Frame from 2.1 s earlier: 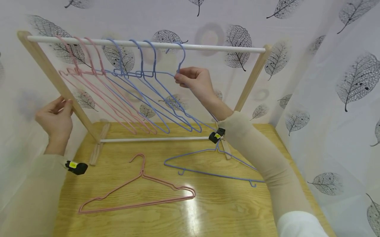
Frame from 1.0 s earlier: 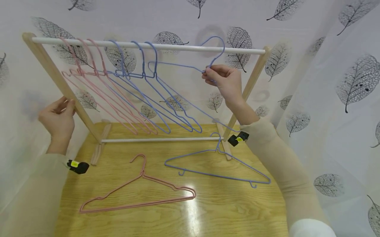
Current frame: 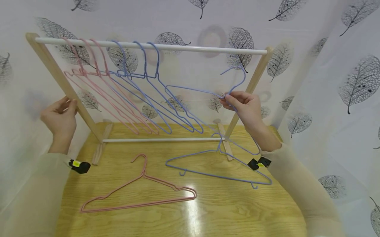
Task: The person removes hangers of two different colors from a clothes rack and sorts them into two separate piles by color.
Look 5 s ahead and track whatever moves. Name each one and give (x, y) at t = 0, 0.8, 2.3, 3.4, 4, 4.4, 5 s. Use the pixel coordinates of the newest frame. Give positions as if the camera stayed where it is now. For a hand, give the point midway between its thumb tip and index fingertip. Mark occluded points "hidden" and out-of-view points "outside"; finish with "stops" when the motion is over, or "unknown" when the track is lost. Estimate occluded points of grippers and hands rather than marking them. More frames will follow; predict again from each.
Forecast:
blue wire hanger: (217, 109) (223, 136) (215, 162) (212, 170) stops
right hand: (226, 96) (228, 123) (219, 147) (220, 137) (212, 112) (200, 99) (177, 87)

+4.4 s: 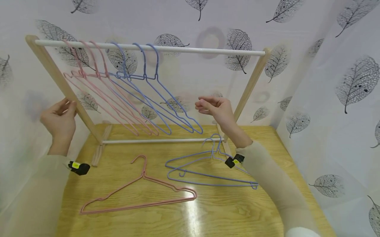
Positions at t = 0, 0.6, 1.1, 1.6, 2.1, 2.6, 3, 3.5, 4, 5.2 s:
blue wire hanger: (163, 99) (163, 99) (163, 99) (163, 99) (165, 98) (174, 94) (181, 91) (194, 99) (210, 116) (218, 159)
right hand: (199, 100) (176, 88) (162, 80) (155, 79) (158, 77) (171, 74) (183, 72) (200, 83) (218, 100) (221, 146)

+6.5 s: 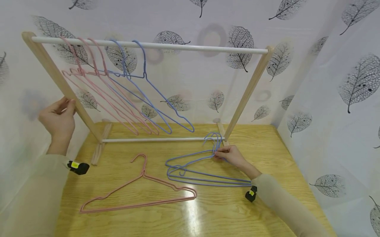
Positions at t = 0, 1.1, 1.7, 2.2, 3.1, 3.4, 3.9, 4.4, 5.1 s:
blue wire hanger: (152, 96) (152, 96) (152, 96) (152, 96) (152, 96) (152, 96) (152, 97) (154, 92) (167, 93)
right hand: (215, 153) (218, 131) (206, 111) (188, 97) (155, 77) (149, 76) (143, 77) (149, 74) (169, 75)

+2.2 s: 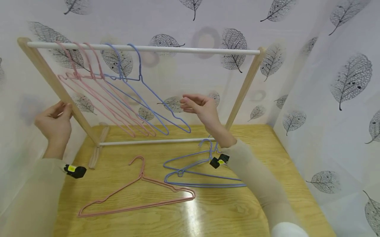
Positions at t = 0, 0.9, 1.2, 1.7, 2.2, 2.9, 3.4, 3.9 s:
blue wire hanger: (148, 99) (148, 99) (148, 99) (147, 99) (150, 94) (163, 94) (175, 102) (190, 120)
right hand: (183, 98) (150, 79) (145, 78) (139, 79) (145, 76) (164, 77) (181, 85) (196, 102)

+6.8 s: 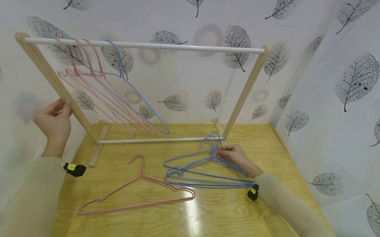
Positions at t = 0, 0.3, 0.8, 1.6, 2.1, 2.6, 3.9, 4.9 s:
blue wire hanger: (131, 98) (131, 98) (131, 98) (131, 98) (131, 98) (131, 98) (132, 97) (149, 91)
right hand: (218, 150) (217, 146) (209, 132) (182, 111) (159, 95) (145, 82) (122, 77) (148, 74)

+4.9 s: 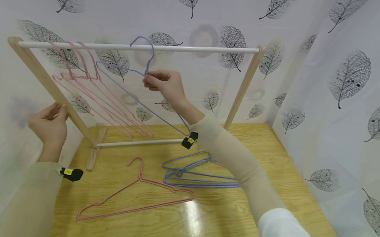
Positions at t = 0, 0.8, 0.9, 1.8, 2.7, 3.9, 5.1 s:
blue wire hanger: (146, 93) (172, 111) (176, 115) (204, 141) (212, 164) (210, 169) (210, 170)
right hand: (145, 76) (176, 97) (179, 100) (204, 129) (214, 153) (214, 153) (216, 144)

